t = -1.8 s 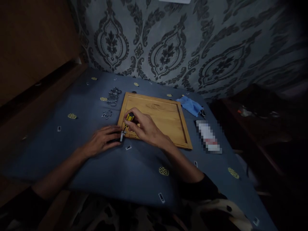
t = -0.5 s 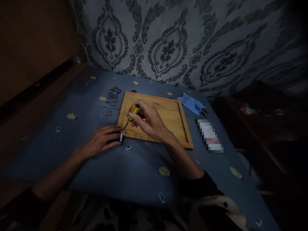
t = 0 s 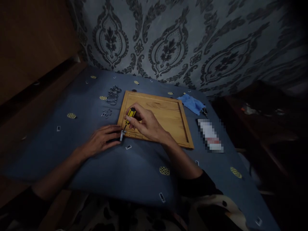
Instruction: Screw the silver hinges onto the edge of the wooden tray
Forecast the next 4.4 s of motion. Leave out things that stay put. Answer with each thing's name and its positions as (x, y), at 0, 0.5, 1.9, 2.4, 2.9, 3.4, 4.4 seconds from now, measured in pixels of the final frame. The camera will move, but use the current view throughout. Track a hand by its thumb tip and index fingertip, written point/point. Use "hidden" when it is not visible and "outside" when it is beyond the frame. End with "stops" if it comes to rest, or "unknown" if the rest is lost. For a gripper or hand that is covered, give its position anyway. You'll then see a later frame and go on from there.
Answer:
yellow and black screwdriver: (129, 117) (127, 119) (130, 116) (128, 118) (128, 118) (142, 118) (140, 126)
right hand: (124, 116)/(127, 116) (124, 120)/(123, 119) (125, 115)/(128, 115) (123, 118)/(127, 119) (123, 117)/(128, 117) (141, 116)/(144, 115) (142, 129)/(137, 126)

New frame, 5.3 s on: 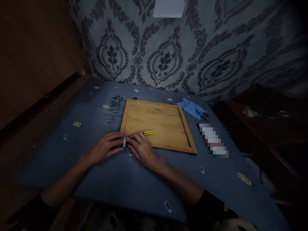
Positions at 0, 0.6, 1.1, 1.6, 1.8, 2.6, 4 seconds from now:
left hand: (123, 148)/(127, 141) (101, 124)/(104, 122) (104, 123)/(105, 125) (105, 125)/(103, 127) (110, 133)/(108, 134) (128, 147)/(125, 137) (124, 145)/(122, 135)

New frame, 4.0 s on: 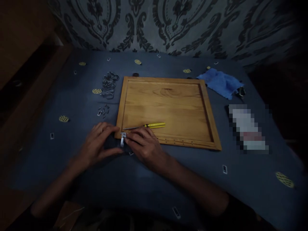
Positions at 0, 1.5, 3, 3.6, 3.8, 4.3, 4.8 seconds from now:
left hand: (122, 145)/(118, 131) (108, 135)/(109, 136) (124, 133)/(120, 138) (124, 135)/(120, 139) (125, 135)/(118, 140) (125, 137)/(118, 139) (123, 134)/(114, 137)

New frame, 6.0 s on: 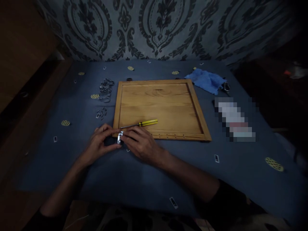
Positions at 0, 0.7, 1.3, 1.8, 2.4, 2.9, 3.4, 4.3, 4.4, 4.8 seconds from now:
yellow and black screwdriver: (144, 123) (144, 123) (144, 125) (149, 125) (144, 130) (143, 130) (140, 130) (114, 119) (114, 119) (117, 120)
right hand: (124, 142)/(118, 138) (124, 141)/(118, 136) (145, 127)/(143, 124) (145, 126)/(147, 124) (139, 131)/(141, 130) (137, 132)/(139, 130) (134, 131)/(136, 130) (109, 122)/(117, 124) (110, 122)/(118, 125) (110, 123)/(121, 124)

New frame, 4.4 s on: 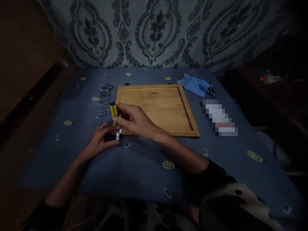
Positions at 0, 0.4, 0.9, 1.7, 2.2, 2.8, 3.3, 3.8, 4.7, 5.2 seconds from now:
yellow and black screwdriver: (115, 114) (117, 115) (117, 115) (119, 112) stops
left hand: (120, 140)/(119, 130) (120, 140)/(119, 129) (120, 139)/(119, 130) (120, 139)/(118, 130) (117, 144)/(117, 136) (116, 147)/(122, 135) (116, 146)/(122, 134) (114, 146)/(119, 136) stops
right hand: (110, 117)/(118, 120) (110, 118)/(120, 119) (107, 117)/(120, 119) (112, 115)/(125, 117) stops

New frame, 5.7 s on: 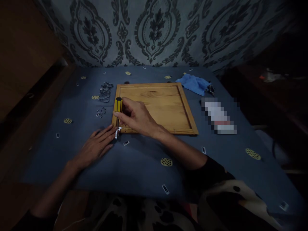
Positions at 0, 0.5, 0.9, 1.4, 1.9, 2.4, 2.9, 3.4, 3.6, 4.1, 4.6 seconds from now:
yellow and black screwdriver: (118, 109) (117, 111) (114, 115) (112, 115) (109, 120) (113, 113) (112, 115) (109, 116) (109, 118) (113, 113) (112, 114)
right hand: (112, 112)/(121, 114) (110, 114)/(121, 116) (107, 118)/(121, 119) (104, 118)/(118, 120) (104, 125)/(107, 124) (106, 116)/(119, 120) (106, 118)/(119, 121) (107, 121)/(107, 119) (104, 122)/(112, 122) (106, 114)/(121, 119) (106, 116)/(118, 120)

